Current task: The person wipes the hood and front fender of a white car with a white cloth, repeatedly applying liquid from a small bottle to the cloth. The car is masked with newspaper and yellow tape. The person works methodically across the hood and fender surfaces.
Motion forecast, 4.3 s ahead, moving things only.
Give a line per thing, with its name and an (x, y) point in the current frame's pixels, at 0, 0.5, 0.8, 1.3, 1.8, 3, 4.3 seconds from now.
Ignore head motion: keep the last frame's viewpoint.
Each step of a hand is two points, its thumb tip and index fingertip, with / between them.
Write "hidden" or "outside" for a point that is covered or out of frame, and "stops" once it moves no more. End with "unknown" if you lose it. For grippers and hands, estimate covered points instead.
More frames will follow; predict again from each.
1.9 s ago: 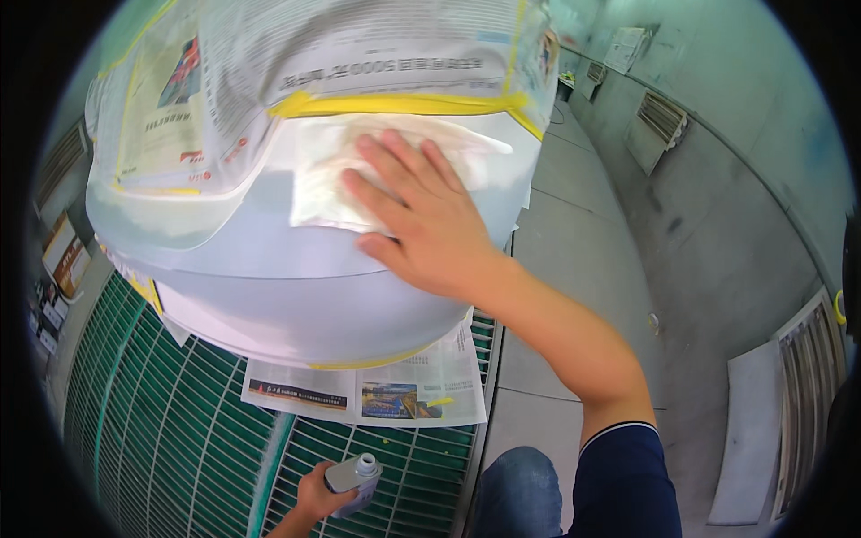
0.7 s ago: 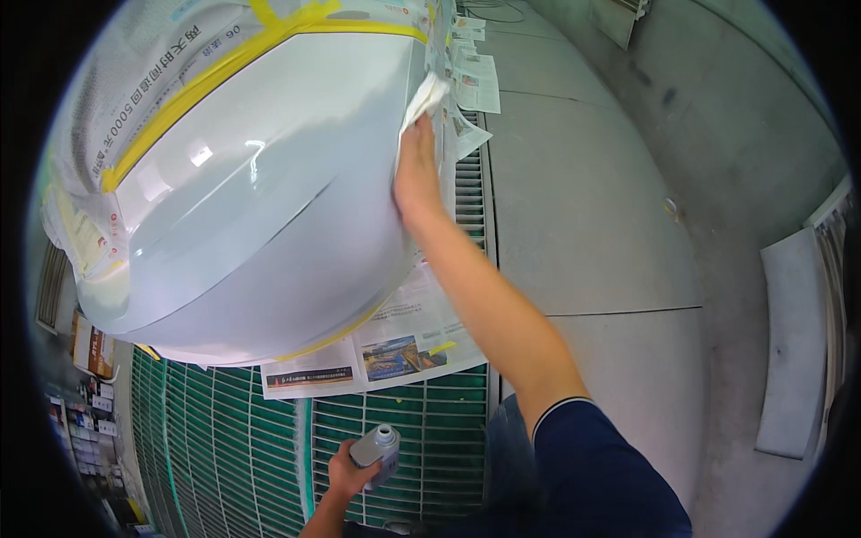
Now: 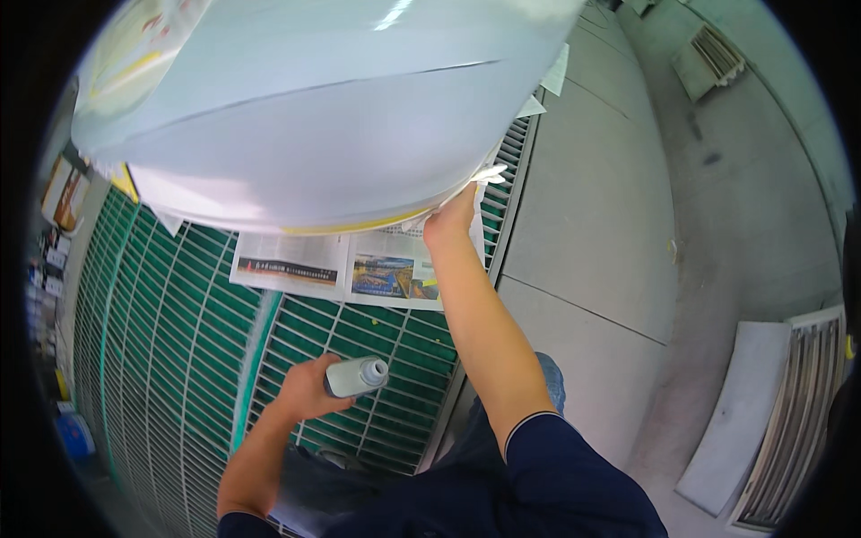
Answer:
white wiping cloth: (487, 176) (370, 230) (275, 223) (363, 204) (500, 169) (526, 127) (313, 47)
small metal solvent bottle: (355, 378) (356, 391) (346, 391) (334, 397) (335, 400) (333, 401) (326, 393)
left hand: (351, 401)/(339, 363) (348, 413)/(341, 377) (339, 413)/(331, 377) (327, 419)/(317, 384) (330, 423)/(320, 385) (327, 422)/(320, 386) (324, 412)/(318, 373)
right hand: (475, 173)/(455, 167) (413, 196)/(393, 178) (308, 211)/(292, 197) (397, 198)/(371, 194) (515, 126)/(497, 117) (490, 157)/(512, 127) (330, 122)/(296, 74)

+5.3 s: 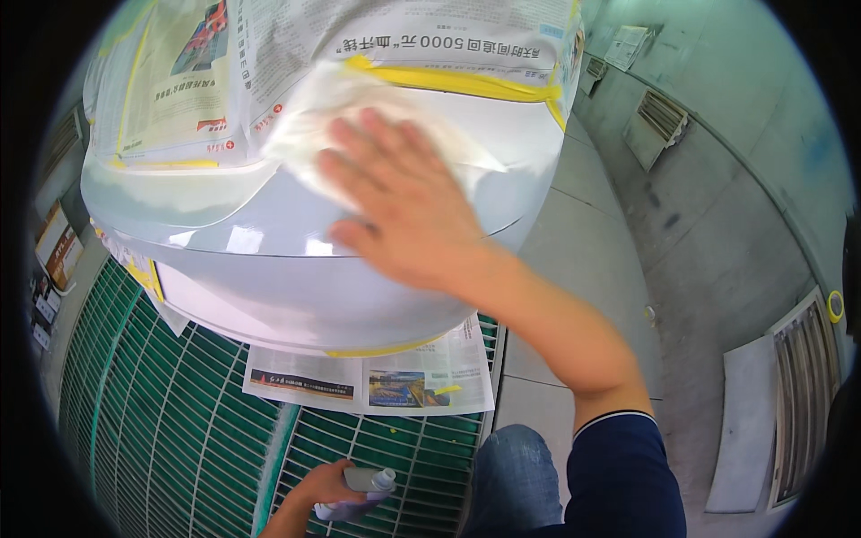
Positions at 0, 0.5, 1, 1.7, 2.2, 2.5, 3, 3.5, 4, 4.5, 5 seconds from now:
white wiping cloth: (363, 128) (564, 128) (567, 140) (485, 287) (458, 169) (323, 159) (301, 194) (191, 216) (113, 204) (101, 178) (99, 156)
small metal solvent bottle: (361, 488) (355, 496) (351, 496) (364, 490) (376, 487) (400, 498) outside hidden hidden hidden (90, 310)
left hand: (367, 499)/(353, 470) (360, 501)/(342, 474) (359, 498)/(338, 470) (367, 501)/(350, 469) (377, 503)/(361, 473) (402, 518)/(383, 492) outside unknown
right hand: (337, 232)/(327, 160) (545, 152)/(547, 129) (565, 149)/(553, 134) (482, 288)/(471, 278) (457, 237)/(442, 194) (363, 210)/(312, 198) (349, 199)/(301, 194) (193, 243)/(183, 214) (108, 226)/(108, 204) (96, 191)/(101, 173) (93, 175)/(99, 149)

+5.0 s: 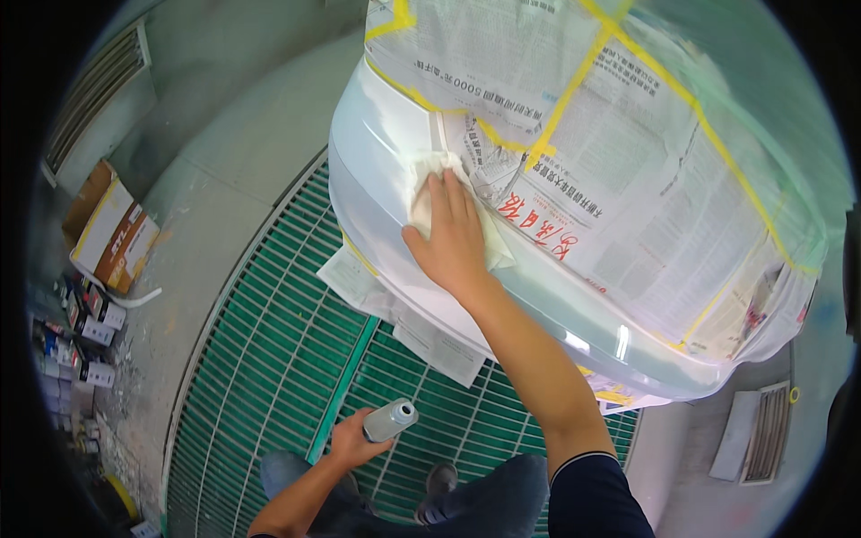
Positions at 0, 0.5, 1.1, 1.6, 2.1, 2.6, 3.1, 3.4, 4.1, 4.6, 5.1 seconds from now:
white wiping cloth: (444, 195) (417, 136) (493, 243) (669, 355) (471, 242) (532, 277) (645, 353) (684, 373) (676, 384) (518, 284) (436, 152)
small metal solvent bottle: (389, 421) (392, 392) (388, 391) (393, 396) (402, 396) (409, 415) (422, 412) (418, 415) (463, 443) (450, 463) (429, 449)
left hand: (392, 442)/(374, 411) (396, 402)/(383, 374) (393, 394)/(382, 368) (395, 399)/(385, 371) (404, 401)/(396, 372) (406, 418)/(403, 390) (412, 420)/(403, 390) (407, 423)/(398, 395) (440, 454)/(448, 427) (436, 471)/(446, 443) (421, 462)/(434, 432)
right hand: (415, 226)/(435, 176) (413, 158)/(430, 118) (489, 262)/(506, 234) (658, 362)/(667, 351) (449, 260)/(452, 234) (519, 289)/(531, 262) (629, 366)/(643, 346) (667, 385)/(685, 373) (655, 390)/(675, 386) (507, 315)/(492, 295) (409, 177)/(421, 134)

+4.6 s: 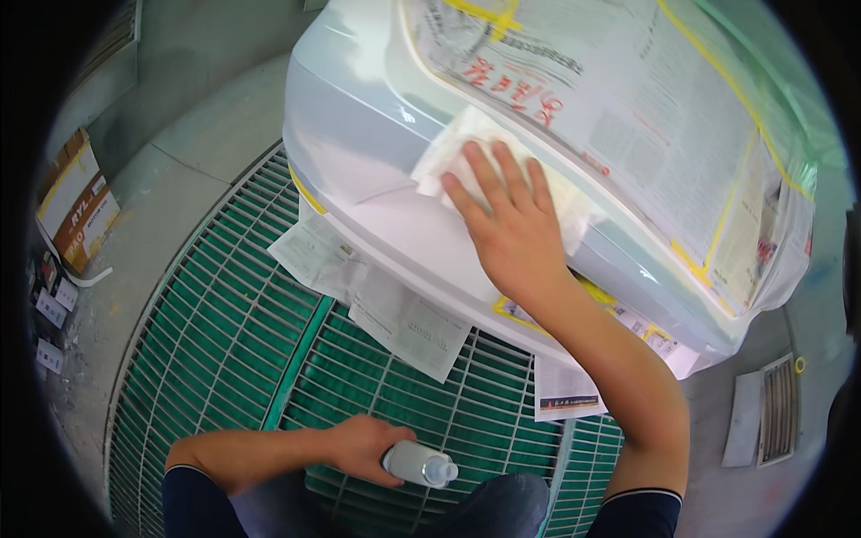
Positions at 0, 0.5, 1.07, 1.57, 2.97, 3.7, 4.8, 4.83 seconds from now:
white wiping cloth: (491, 164) (390, 43) (406, 107) (576, 221) (439, 377) (397, 377) (425, 388) (425, 390)
small metal solvent bottle: (417, 465) (403, 449) (393, 438) (385, 439) (333, 389) (342, 396) stops
left hand: (400, 482)/(413, 442) (377, 467)/(393, 425) (372, 455)/(383, 418) (369, 456)/(378, 417) (328, 411)/(319, 370) (386, 378)/(394, 382) (371, 355)/(372, 351) (374, 360)/(381, 360)
right hand: (481, 216)/(458, 181) (360, 70)/(376, 31) (430, 149)/(405, 109) (594, 273)/(577, 232) (475, 363)/(444, 349) (388, 411)/(407, 360) (458, 370)/(424, 360) (455, 371)/(421, 362)

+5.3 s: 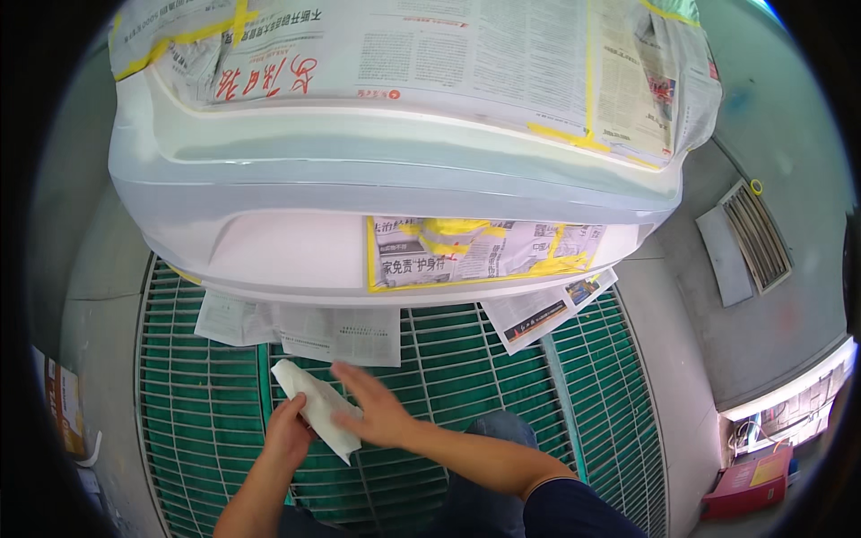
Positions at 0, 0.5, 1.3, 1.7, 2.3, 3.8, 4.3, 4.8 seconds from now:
white wiping cloth: (318, 408) (388, 290) (146, 91) (145, 180) (203, 206) (335, 224) (257, 268) (334, 292)
left hand: (300, 390)/(314, 387) (277, 401)/(293, 395) (340, 434)/(335, 417) (339, 445)/(335, 424) (349, 466)/(344, 443) (367, 486)/(364, 462) (367, 494)/(363, 469) (362, 495)/(356, 468)
right hand: (338, 413)/(342, 362) (428, 340)/(429, 297) (148, 138)/(146, 108) (183, 220)/(157, 211) (244, 252)/(215, 236) (314, 271)/(323, 224) (272, 311)/(253, 288) (347, 323)/(329, 306)

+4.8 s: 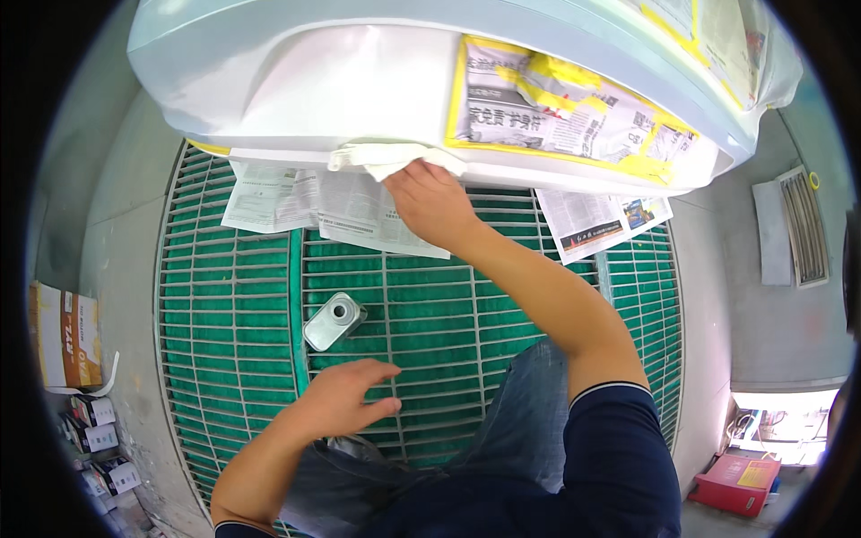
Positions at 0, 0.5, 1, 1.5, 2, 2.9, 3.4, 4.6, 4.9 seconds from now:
white wiping cloth: (390, 159) (546, 171) (645, 189) (697, 137) (702, 177) (721, 153) (693, 132) (550, 51) (508, 26)
left hand: (399, 406)/(395, 371) (376, 380)/(369, 356) (264, 385)/(253, 368) (248, 363)/(245, 366) (245, 357)/(242, 363) (268, 359)/(267, 365) (361, 349)/(351, 337) (439, 484)/(453, 449) (437, 489)/(456, 451)
right hand: (402, 196)/(383, 174) (537, 195)/(531, 170) (635, 201)/(651, 186) (679, 146)/(690, 131) (697, 176)/(705, 169) (732, 154)/(733, 154) (725, 142)/(713, 129) (552, 54)/outside (502, 32)/outside

